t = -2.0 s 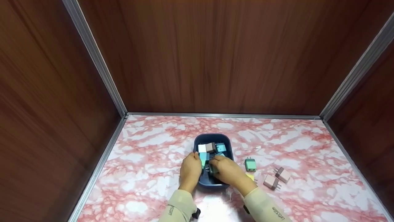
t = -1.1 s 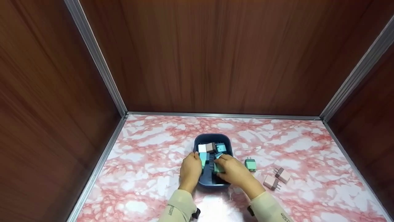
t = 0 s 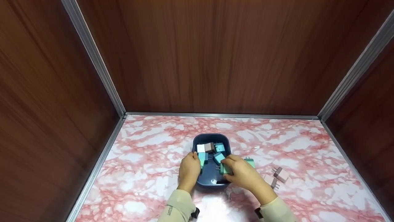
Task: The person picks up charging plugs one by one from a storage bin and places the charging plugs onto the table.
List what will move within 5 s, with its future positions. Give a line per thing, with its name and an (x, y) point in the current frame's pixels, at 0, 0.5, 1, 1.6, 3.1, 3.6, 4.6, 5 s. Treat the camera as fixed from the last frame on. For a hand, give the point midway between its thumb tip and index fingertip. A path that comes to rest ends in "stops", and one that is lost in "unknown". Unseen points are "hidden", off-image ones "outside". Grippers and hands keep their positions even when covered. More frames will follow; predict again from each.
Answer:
green charging plug: (225, 168) (230, 173) (236, 176) (241, 180) (241, 194) stops
right hand: (225, 166) (231, 171) (237, 174) (242, 179) (243, 192) (242, 194) (243, 194) (239, 189)

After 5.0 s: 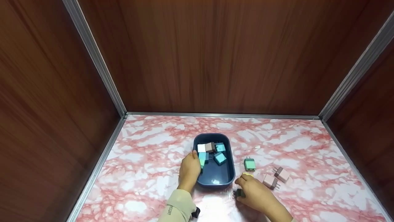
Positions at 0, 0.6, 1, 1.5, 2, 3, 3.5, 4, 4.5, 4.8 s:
right hand: (240, 189) (238, 180) (236, 170) (230, 161) (226, 160) (220, 158) (221, 159) (222, 158) (222, 154) (222, 153)

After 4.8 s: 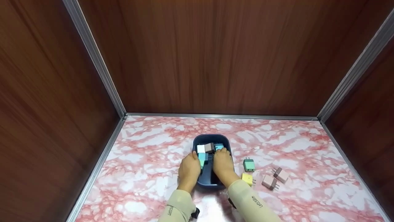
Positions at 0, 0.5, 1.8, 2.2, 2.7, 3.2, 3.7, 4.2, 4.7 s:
blue charging plug: hidden hidden hidden (215, 157) (217, 157) (220, 158) (227, 159) (235, 163) (242, 170)
right hand: (222, 154) (222, 154) (221, 153) (222, 155) (221, 155) (223, 156) (228, 156) (237, 161) (243, 168)

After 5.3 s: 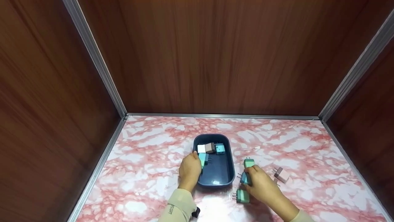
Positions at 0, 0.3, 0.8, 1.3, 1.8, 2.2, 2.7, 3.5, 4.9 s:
blue charging plug: (245, 178) (249, 182) (254, 188) (257, 193) (259, 197) (259, 197) (260, 197) stops
right hand: (247, 176) (251, 179) (259, 186) (261, 191) (264, 194) (263, 195) (263, 194) (262, 192) (246, 165)

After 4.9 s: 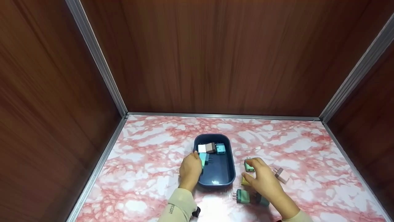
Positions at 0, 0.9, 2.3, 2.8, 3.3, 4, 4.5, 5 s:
right hand: (246, 165) (227, 159) (209, 162) (207, 161) (206, 162) (205, 162) (205, 163) (203, 165)

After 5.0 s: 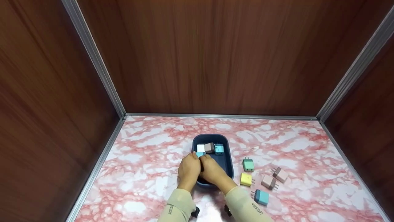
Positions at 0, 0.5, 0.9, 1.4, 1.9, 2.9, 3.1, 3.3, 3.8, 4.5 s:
green charging plug: hidden (202, 165) (204, 164) (206, 164) (210, 164) (220, 169) (221, 171) (224, 172) (232, 179) (244, 182)
right hand: (201, 165) (203, 166) (208, 164) (210, 163) (212, 162) (221, 168) (223, 169) (225, 171) (234, 177) (246, 181)

